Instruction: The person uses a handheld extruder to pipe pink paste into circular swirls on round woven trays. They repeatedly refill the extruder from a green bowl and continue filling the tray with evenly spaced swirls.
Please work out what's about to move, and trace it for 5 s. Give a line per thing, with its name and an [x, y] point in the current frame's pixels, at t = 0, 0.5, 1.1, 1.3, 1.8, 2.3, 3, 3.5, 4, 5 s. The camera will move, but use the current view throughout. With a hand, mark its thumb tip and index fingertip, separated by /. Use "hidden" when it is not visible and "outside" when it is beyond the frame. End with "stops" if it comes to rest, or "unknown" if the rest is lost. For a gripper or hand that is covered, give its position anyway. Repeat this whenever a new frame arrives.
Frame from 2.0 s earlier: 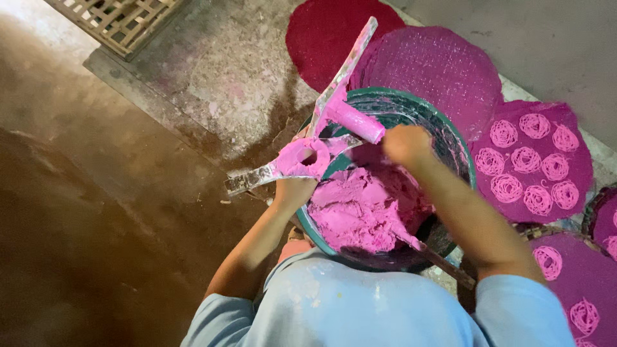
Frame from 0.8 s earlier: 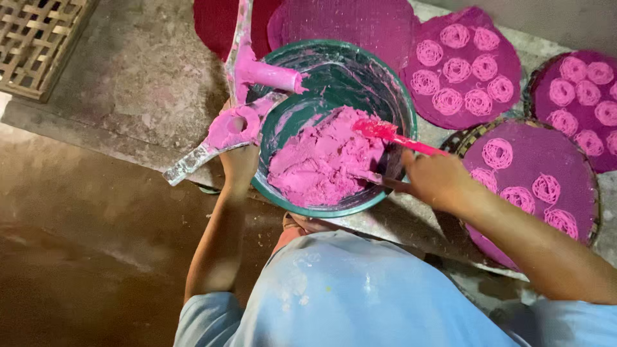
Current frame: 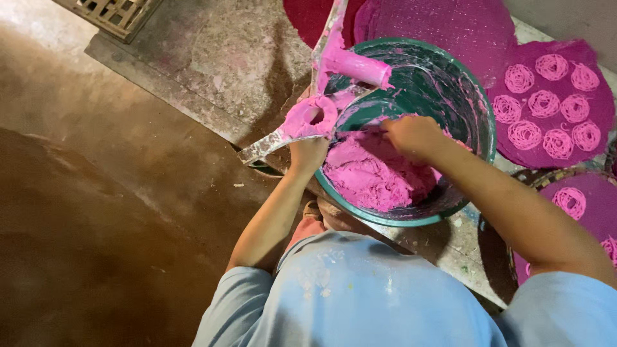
extruder barrel with wooden handles and green nozzle: [310, 119] [312, 117] [360, 142] [369, 141] [345, 104] [363, 91] [334, 104] [315, 114] [327, 98] [337, 74]
extruder plunger with wooden handles: [333, 58] [339, 58] [430, 89] [429, 105] [388, 31] [402, 14] [394, 45] [375, 86] [388, 65] [418, 17]
flat paste-covered spreading knife: [366, 130] [389, 191] [457, 147] [402, 151] [386, 138] [392, 121] [415, 127] [353, 128] [382, 123] [468, 144]
left hand: [328, 123]/[326, 112] [329, 126]/[330, 111] [387, 155]/[387, 115] [379, 153]/[394, 126] [357, 102]/[354, 67] [366, 85]/[352, 39] [338, 100]/[338, 42] [332, 137]/[335, 121] [344, 102]/[347, 79] [343, 108]/[353, 91]
right hand: [385, 137]/[385, 133] [399, 196]/[400, 188] [488, 163]/[488, 149] [420, 165]/[405, 154] [398, 161]/[396, 133] [404, 148]/[403, 123] [431, 133]/[427, 126] [414, 154]/[404, 136] [424, 166]/[421, 144] [445, 179]/[443, 162]

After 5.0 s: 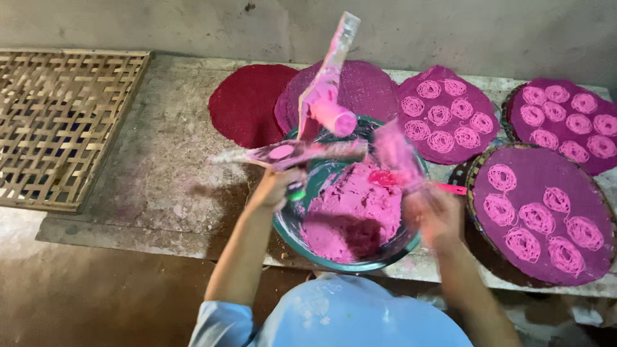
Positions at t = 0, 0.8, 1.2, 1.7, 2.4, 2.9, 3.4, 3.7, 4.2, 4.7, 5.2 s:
extruder barrel with wooden handles and green nozzle: [283, 156] [295, 189] [285, 186] [341, 195] [338, 223] [404, 207] [574, 245] [564, 264] outside outside [564, 237]
extruder plunger with wooden handles: [323, 96] [328, 139] [310, 135] [380, 122] [331, 132] [463, 133] outside outside outside outside outside
flat paste-covered spreading knife: [405, 164] [381, 192] [372, 189] [401, 227] stops
round woven tray lined with purple mesh: [540, 214] [540, 214] [540, 214] [540, 214] [540, 214] [540, 214] [540, 214] [540, 214] [542, 217] [553, 218] [559, 227]
left hand: [300, 178]/[302, 162] [304, 208]/[310, 192] [291, 206]/[300, 188] [364, 217]/[363, 200] [368, 226]/[356, 207] [428, 233]/[432, 218] [600, 288]/[599, 254] [583, 292]/[577, 271] [561, 177]/[557, 153] [494, 224]/[476, 208] [535, 207]/[509, 179]
right hand: [405, 197]/[396, 185] [416, 199]/[396, 197] [393, 205]/[384, 195] [488, 213]/[473, 195] [591, 199]/[586, 181] [465, 204]/[444, 188] outside outside outside outside outside/[604, 268]

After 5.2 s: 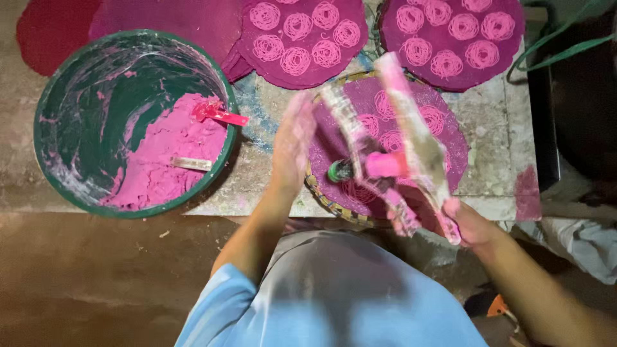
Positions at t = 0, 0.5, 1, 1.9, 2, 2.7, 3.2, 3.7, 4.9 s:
extruder barrel with wooden handles and green nozzle: [364, 162] [363, 147] [361, 143] [366, 124] [365, 115] [330, 105] [325, 94] [335, 85] [348, 77]
extruder plunger with wooden handles: [416, 154] [407, 132] [394, 127] [399, 115] [402, 110] [358, 90] [350, 79] [361, 72] [371, 66]
left hand: [297, 132]/[298, 99] [324, 83]/[341, 66] [319, 67]/[336, 63] [336, 102]/[348, 108] [341, 115]/[345, 102] [272, 34]/[290, 34] [273, 29]/[288, 25] [281, 14]/[306, 25] outside/[317, 3]
right hand: [446, 210]/[403, 192] [447, 159]/[422, 170] [425, 158]/[414, 185] [432, 143]/[410, 161] [431, 139]/[410, 154] [394, 112]/[388, 145] [383, 102]/[382, 128] [396, 95]/[392, 124] [399, 89]/[401, 117]

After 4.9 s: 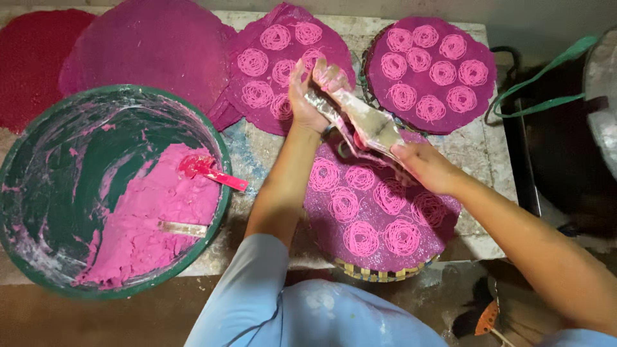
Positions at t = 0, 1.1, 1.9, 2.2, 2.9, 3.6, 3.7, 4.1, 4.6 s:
extruder barrel with wooden handles and green nozzle: [349, 135] [368, 103] [480, 232] [517, 284] [528, 279] [387, 244] [368, 244] [338, 229] [343, 227]
extruder plunger with wooden handles: [371, 125] [394, 103] [508, 248] [540, 304] [562, 301] [419, 240] [397, 239] [359, 216] [361, 213]
round purple mesh mat: [149, 58] [149, 58] [147, 52] [147, 55] [357, 176] [380, 193] stops
left hand: [300, 59]/[319, 68] [336, 84]/[338, 84] [219, 68]/[202, 52] [191, 56]/[185, 63] [378, 235]/[386, 229] [336, 172]/[376, 161] [315, 157]/[357, 164] [274, 156]/[294, 174] [279, 155]/[295, 172]
right hand: [399, 145]/[400, 170] [421, 123]/[404, 142] [502, 281]/[465, 246] [529, 341]/[500, 294] [544, 342]/[500, 283] [450, 269]/[420, 283] [429, 261]/[408, 284] [388, 234]/[397, 256] [391, 230]/[400, 249]

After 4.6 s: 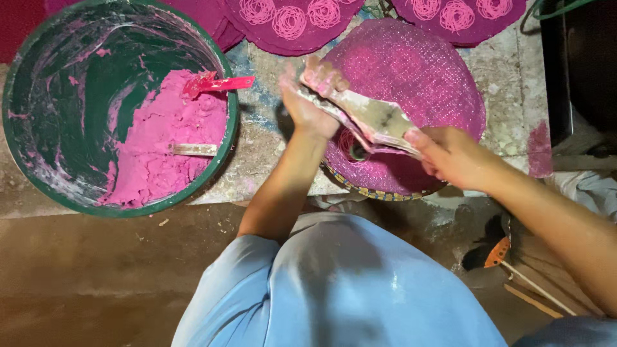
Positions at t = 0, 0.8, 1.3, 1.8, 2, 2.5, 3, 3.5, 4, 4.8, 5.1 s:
extruder barrel with wooden handles and green nozzle: [359, 135] [388, 96] [292, 159] [257, 193] [225, 187] [98, 205] [44, 250] [60, 238] [51, 233] [63, 273] outside
extruder plunger with wooden handles: [378, 118] [409, 86] [283, 185] [251, 218] [213, 210] [72, 189] [16, 242] [38, 228] [28, 218] [101, 300] [100, 184]
left hand: [287, 59]/[306, 76] [351, 154]/[345, 113] [319, 150]/[324, 124] [262, 161]/[263, 144] [234, 163]/[235, 150] [121, 194]/[105, 187] [50, 234]/[46, 226] [75, 221]/[70, 216] [72, 212]/[49, 205] [53, 284]/[71, 246] outside/[32, 194]
right hand: [410, 133]/[418, 158] [443, 112]/[433, 136] outside/[456, 124] [364, 274]/[324, 222] [316, 251]/[295, 222] [137, 246]/[95, 208] [272, 140]/[243, 141] [301, 139]/[285, 97] [226, 132]/[224, 64] [114, 284]/[153, 259] [131, 156]/[130, 153]

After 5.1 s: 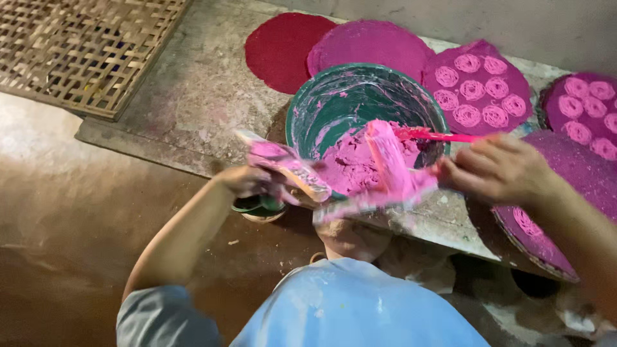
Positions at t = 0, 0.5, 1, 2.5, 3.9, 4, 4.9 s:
extruder barrel with wooden handles and green nozzle: [280, 162] [294, 142] [300, 136] [316, 142] [322, 149] [333, 152] [287, 107]
extruder plunger with wooden handles: [393, 183] [321, 89] [320, 86] [351, 101] [366, 123] [378, 128] [307, 59]
flat paste-covered spreading knife: [401, 173] [391, 167] [391, 163] [378, 145] [372, 152] [365, 155] [359, 160]
left hand: [266, 182]/[290, 176] [314, 152]/[314, 146] [323, 136]/[311, 116] [333, 153]/[332, 143] [338, 169]/[338, 144] [339, 169]/[341, 135] [306, 116]/[299, 94]
right hand: [443, 171]/[450, 169] [396, 182]/[408, 157] [407, 169]/[397, 162] [416, 165]/[418, 153] [429, 168]/[411, 154] [402, 163]/[398, 153] [382, 182]/[378, 169]

